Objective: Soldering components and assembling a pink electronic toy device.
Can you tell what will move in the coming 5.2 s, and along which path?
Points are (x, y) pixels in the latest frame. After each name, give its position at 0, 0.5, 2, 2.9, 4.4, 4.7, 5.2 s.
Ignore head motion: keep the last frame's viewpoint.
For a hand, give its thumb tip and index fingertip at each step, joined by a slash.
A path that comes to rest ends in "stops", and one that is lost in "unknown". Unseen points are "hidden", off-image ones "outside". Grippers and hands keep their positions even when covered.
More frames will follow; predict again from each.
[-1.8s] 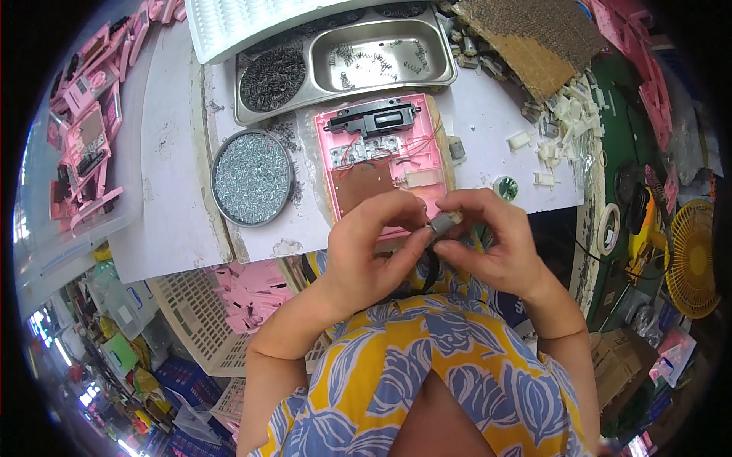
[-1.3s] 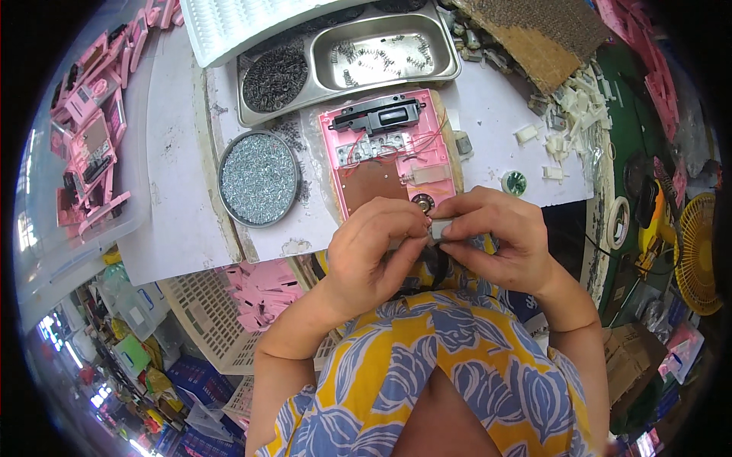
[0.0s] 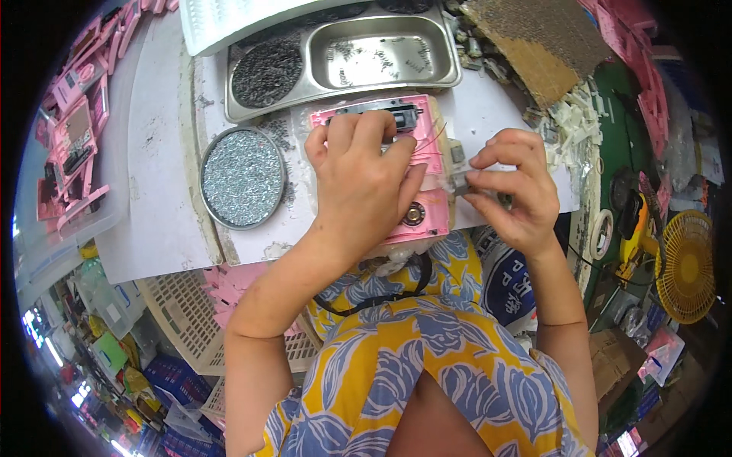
small silver motor: (460, 181) (448, 187) (429, 181) (422, 146) hidden hidden hidden
thin red and white wires: (421, 146) (369, 158) (380, 188) (347, 172) (383, 158) (385, 157) (391, 156)
left hand: (412, 166)/(408, 151) (398, 194)/(400, 187) (398, 201)/(390, 184) (344, 178)/(339, 155) (365, 162)/(365, 149) (369, 158)/(367, 149) (377, 157)/(381, 146)
right hand: (467, 197)/(470, 177) (456, 201)/(458, 183) (446, 195)/(446, 174) (436, 159)/(435, 138) (404, 165)/(405, 154) stops

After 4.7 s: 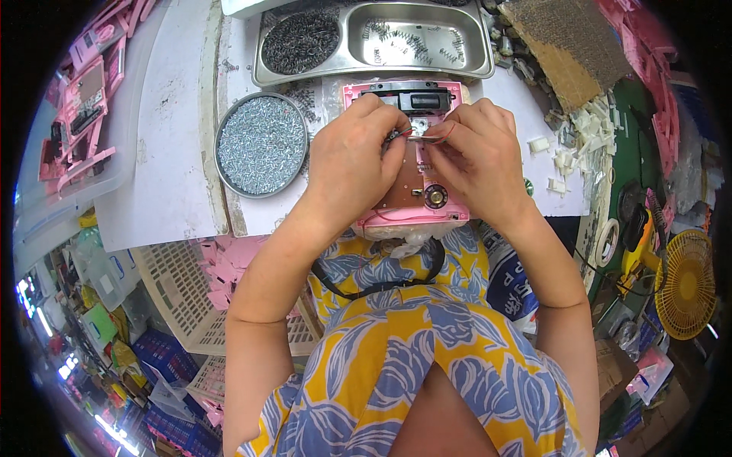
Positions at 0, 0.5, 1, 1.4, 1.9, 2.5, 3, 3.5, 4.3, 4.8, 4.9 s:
black-handled soldering iron: (655, 219) (655, 219) (655, 219) (655, 219) (655, 219) (655, 219) (659, 240) (661, 254) (548, 189) (536, 182) (534, 182)
thin red and white wires: (416, 137) (422, 138) (428, 137) (429, 134) (430, 135) (382, 130) (451, 142) (446, 139) (439, 136) stops
left hand: (397, 138)/(396, 128) (406, 138)/(411, 127) (405, 138)/(415, 124) (412, 137)/(410, 126) (418, 141)/(418, 126) (362, 134)/(359, 111) (431, 148)/(435, 138) (439, 165)/(436, 159) (429, 145)/(427, 137) stops
right hand: (433, 149)/(435, 137) (431, 148)/(434, 135) (431, 140)/(437, 129) (429, 142)/(435, 130) (435, 144)/(439, 133) (450, 150)/(458, 145) (467, 158)/(474, 151) (657, 238)/(654, 237) (510, 201)/(524, 180) (502, 195)/(516, 174) (500, 195)/(514, 177)

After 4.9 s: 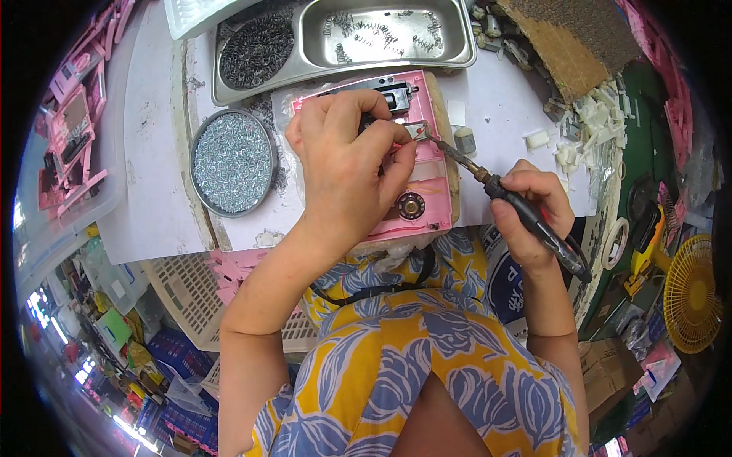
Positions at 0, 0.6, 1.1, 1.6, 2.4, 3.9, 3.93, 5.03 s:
black-handled soldering iron: (516, 205) (532, 207) (529, 202) (520, 196) (525, 200) (514, 198) (515, 198) (535, 194)
thin red and white wires: (415, 138) (414, 139) hidden hidden hidden hidden hidden (352, 144)
right hand: (488, 203)/(504, 182) (510, 211)/(532, 189) (502, 204)/(522, 180) (490, 196)/(506, 173) (499, 199)/(515, 175) (486, 192)/(503, 172) (486, 192)/(503, 171) (510, 190)/(528, 167)

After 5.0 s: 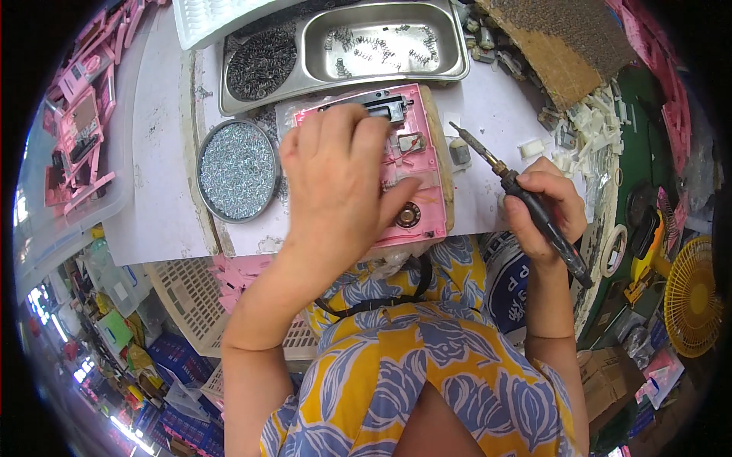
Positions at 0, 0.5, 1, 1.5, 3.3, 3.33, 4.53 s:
black-handled soldering iron: (526, 200) (529, 191) (514, 171) (508, 180) (417, 121) (418, 120) (477, 190)
thin red and white wires: (395, 159) (395, 159) (395, 159) (362, 155) (376, 149) (375, 148) (368, 135)
left hand: (399, 172)/(387, 149) (271, 164)/(247, 127) (266, 194)/(250, 168) (357, 171)/(361, 152) (371, 156)/(376, 146) (370, 155)/(374, 146) (364, 142)/(354, 143)
right hand: (503, 198)/(521, 175) (505, 194)/(531, 167) (483, 168)/(506, 139) (476, 177)/(496, 145) (379, 140)/(375, 76) (380, 140)/(376, 77) (446, 190)/(458, 163)

